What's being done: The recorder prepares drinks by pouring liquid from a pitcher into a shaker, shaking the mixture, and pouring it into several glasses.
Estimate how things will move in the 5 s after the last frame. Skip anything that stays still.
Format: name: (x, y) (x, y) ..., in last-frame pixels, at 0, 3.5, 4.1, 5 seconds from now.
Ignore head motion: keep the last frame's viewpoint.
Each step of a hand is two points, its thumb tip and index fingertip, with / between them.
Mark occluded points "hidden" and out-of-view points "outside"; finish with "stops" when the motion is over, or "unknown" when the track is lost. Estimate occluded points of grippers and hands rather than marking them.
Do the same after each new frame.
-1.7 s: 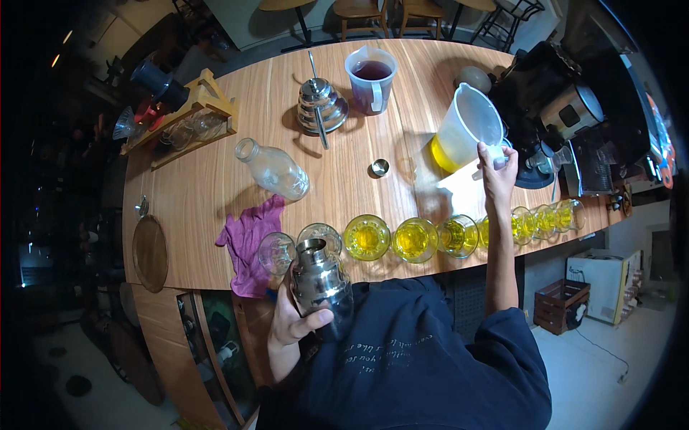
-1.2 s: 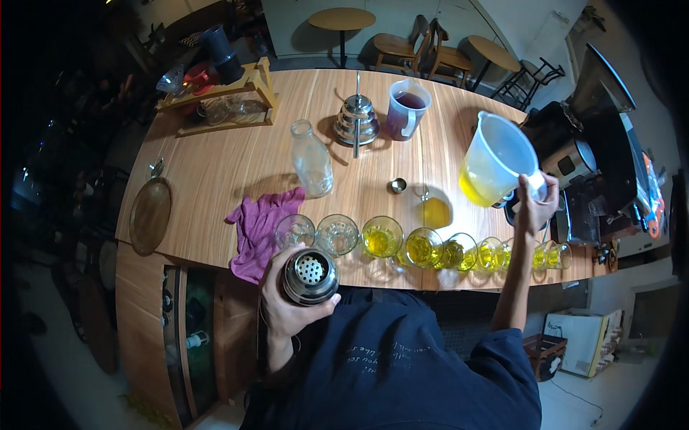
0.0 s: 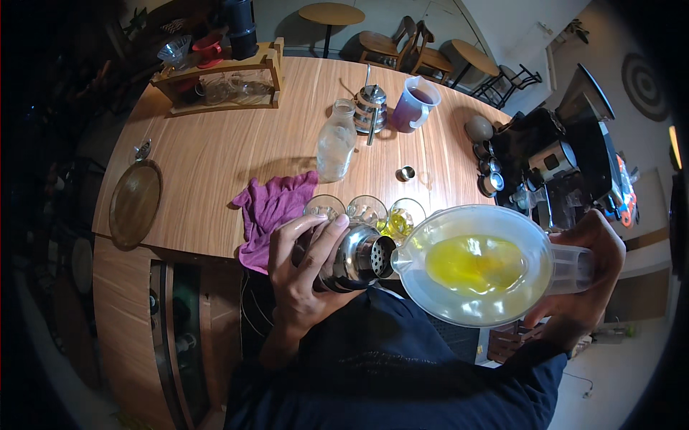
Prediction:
steel cocktail shaker: (351, 258) (359, 270) (357, 264) (350, 262)
translucent plastic pitcher of yellow liquid: (481, 264) (481, 276) (479, 267) (463, 252)
left hand: (365, 270)/(344, 219) (369, 291)/(357, 236) (370, 285)/(356, 230) (368, 280)/(344, 230)
right hand: (524, 334)/(557, 239) (510, 338)/(541, 253) (500, 334)/(533, 243) (489, 313)/(508, 224)

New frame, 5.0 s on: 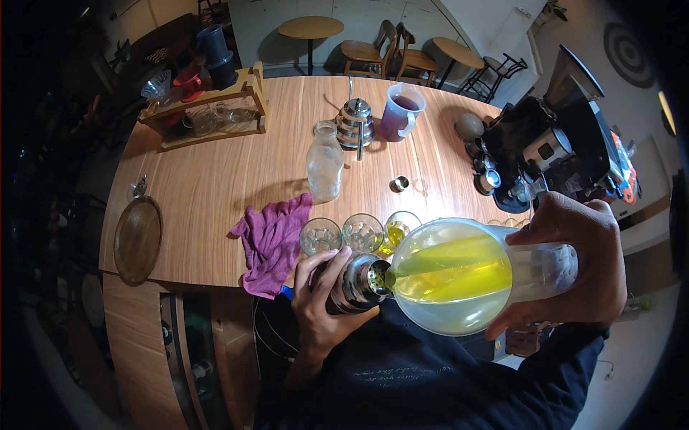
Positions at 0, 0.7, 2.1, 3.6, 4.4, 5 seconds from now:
steel cocktail shaker: (355, 284) (361, 280) (339, 259) (413, 230) (429, 222) (429, 211)
translucent plastic pitcher of yellow liquid: (465, 275) (481, 278) (513, 231) (533, 210) hidden hidden
left hand: (375, 299)/(346, 253) (388, 297)/(351, 249) (381, 291)/(306, 205) (441, 253)/(401, 185) (434, 242)/(429, 183) (437, 228)/(430, 174)
right hand: (494, 335)/(512, 243) (513, 345)/(553, 245) (582, 261)/(584, 203) (589, 251)/(586, 186) unknown

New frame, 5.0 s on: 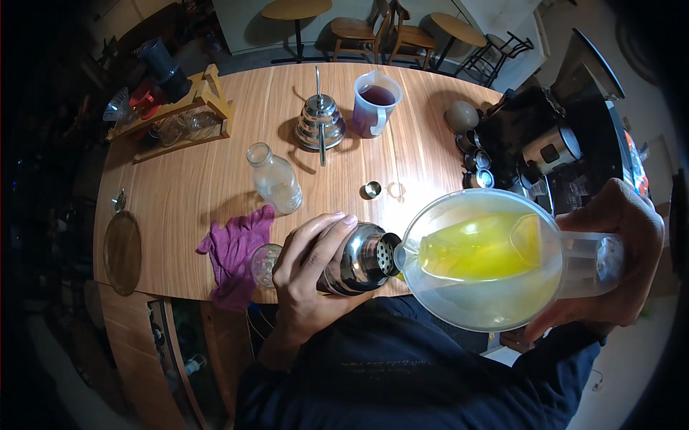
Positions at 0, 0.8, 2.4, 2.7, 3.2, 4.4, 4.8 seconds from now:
steel cocktail shaker: (357, 259) (362, 253) (364, 251) stops

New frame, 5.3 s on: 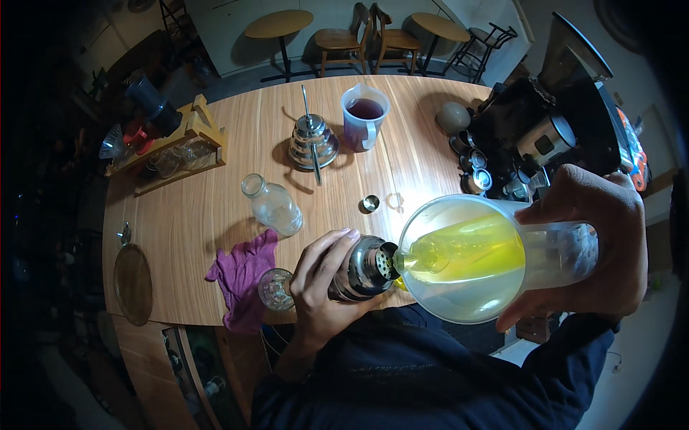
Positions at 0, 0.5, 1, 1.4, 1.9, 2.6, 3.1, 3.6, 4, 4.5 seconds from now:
steel cocktail shaker: (362, 269) (363, 268) (370, 264) (365, 266) (365, 266) (364, 271) (337, 284) (307, 285) (293, 279) (272, 269)
translucent plastic pitcher of yellow liquid: (478, 258) (477, 256) (485, 252) (479, 252) (477, 254) (479, 268) (434, 312) (373, 321) (346, 318) (319, 297)
left hand: (383, 283)/(356, 235) (383, 285)/(356, 235) (388, 280)/(361, 231) (388, 280)/(361, 231) (387, 281)/(360, 232) (381, 287)/(354, 237) (358, 305)/(331, 252) (329, 305)/(301, 253) (316, 303)/(285, 249) (298, 290)/(264, 234)
right hand: (503, 318)/(528, 227) (504, 329)/(526, 225) (500, 317)/(532, 224) (507, 326)/(521, 218) (498, 316)/(531, 224) (492, 328)/(527, 241) (450, 362)/(500, 287) (389, 384)/(436, 303) (366, 379)/(404, 300) (345, 362)/(368, 261)

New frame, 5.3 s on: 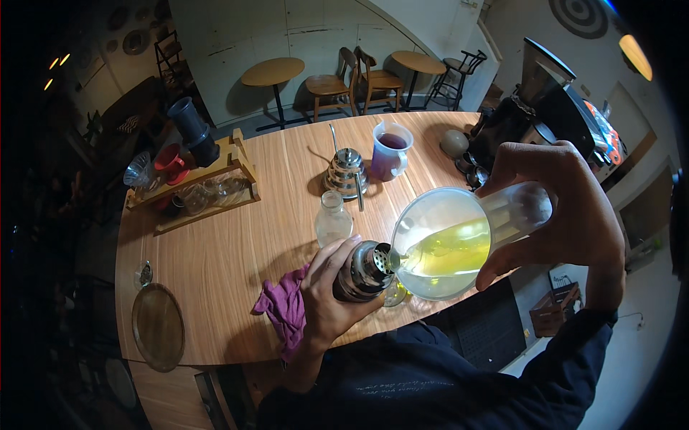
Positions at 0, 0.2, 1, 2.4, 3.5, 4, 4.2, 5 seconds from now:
translucent plastic pitcher of yellow liquid: (458, 238) (458, 238) (463, 233) (456, 231) (448, 234) (443, 232) (440, 230) (438, 223)
right hand: (482, 286)/(485, 197) (480, 285)/(483, 198) (484, 280)/(488, 192) (476, 268)/(476, 188) (474, 274)/(472, 196) (473, 272)/(467, 195) (472, 273)/(464, 192) (466, 262)/(461, 185)

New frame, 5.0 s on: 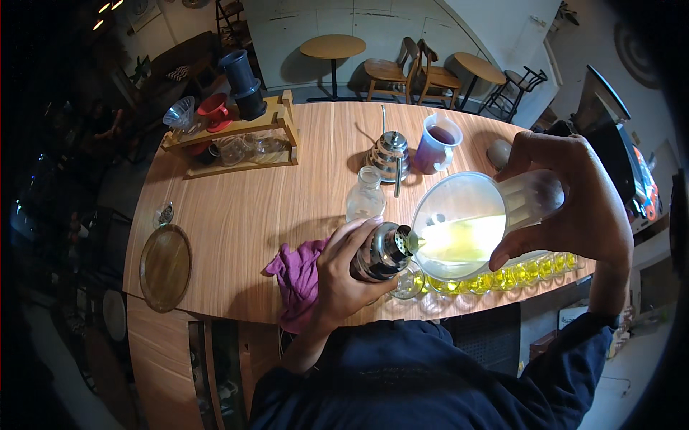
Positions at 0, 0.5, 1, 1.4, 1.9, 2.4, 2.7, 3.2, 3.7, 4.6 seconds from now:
right hand: (495, 267)/(508, 186) (491, 254)/(505, 181) (489, 262)/(498, 183) (490, 259)/(498, 183) (490, 256)/(496, 183) (489, 254)/(495, 179) stops

